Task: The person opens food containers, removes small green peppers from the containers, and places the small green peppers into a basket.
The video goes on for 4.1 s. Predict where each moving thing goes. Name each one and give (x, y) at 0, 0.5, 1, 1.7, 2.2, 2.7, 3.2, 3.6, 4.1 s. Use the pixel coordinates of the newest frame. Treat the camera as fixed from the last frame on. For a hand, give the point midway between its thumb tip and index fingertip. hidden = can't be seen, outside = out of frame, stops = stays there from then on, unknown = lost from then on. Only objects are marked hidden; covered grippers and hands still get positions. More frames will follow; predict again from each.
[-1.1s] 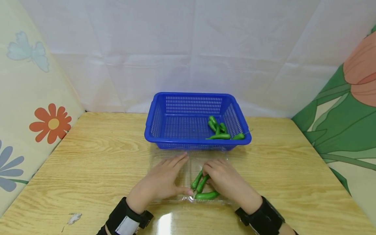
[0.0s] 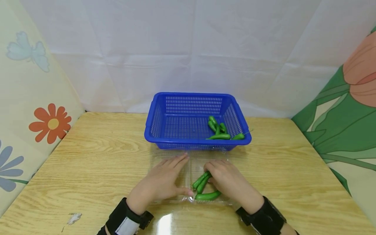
pair of small green peppers: (203, 180) (204, 179) (207, 172) (208, 169) (207, 164) (207, 161) (209, 158) (211, 152) (222, 144)
right hand: (215, 176) (215, 174) (218, 171) (219, 166) (216, 161) (217, 159) (220, 156) (223, 150) (231, 145)

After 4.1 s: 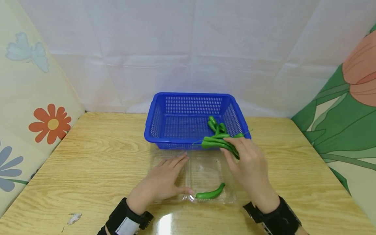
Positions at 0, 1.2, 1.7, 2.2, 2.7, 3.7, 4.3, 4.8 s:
pair of small green peppers: (222, 144) (233, 136) (231, 136) (226, 134) (219, 133) stops
right hand: (231, 144) (244, 138) (242, 138) (239, 140) (235, 142) (219, 164) (217, 174) (216, 180)

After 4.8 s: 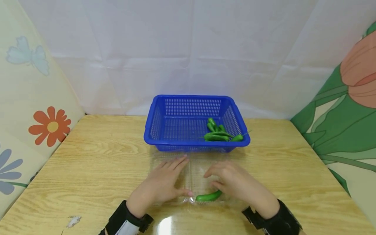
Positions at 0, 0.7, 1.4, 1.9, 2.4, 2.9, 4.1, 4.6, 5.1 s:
curved small green pepper: (211, 196) (211, 196) (211, 196) (211, 198) (211, 197) (211, 197) (209, 188) (209, 180) (209, 171)
right hand: (215, 182) (216, 185) (215, 192) (216, 198) (216, 199) (217, 198) (217, 189) (216, 180) (216, 171)

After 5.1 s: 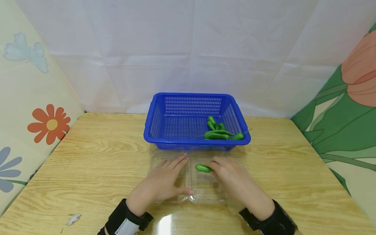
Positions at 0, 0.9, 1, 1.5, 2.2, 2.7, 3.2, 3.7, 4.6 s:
curved small green pepper: (210, 170) (211, 158) (211, 156) (222, 146) (230, 140) (231, 140) (231, 139) (226, 136) (222, 136)
right hand: (217, 170) (218, 158) (219, 157) (230, 147) (240, 141) (241, 142) (241, 140) (240, 140) (235, 140)

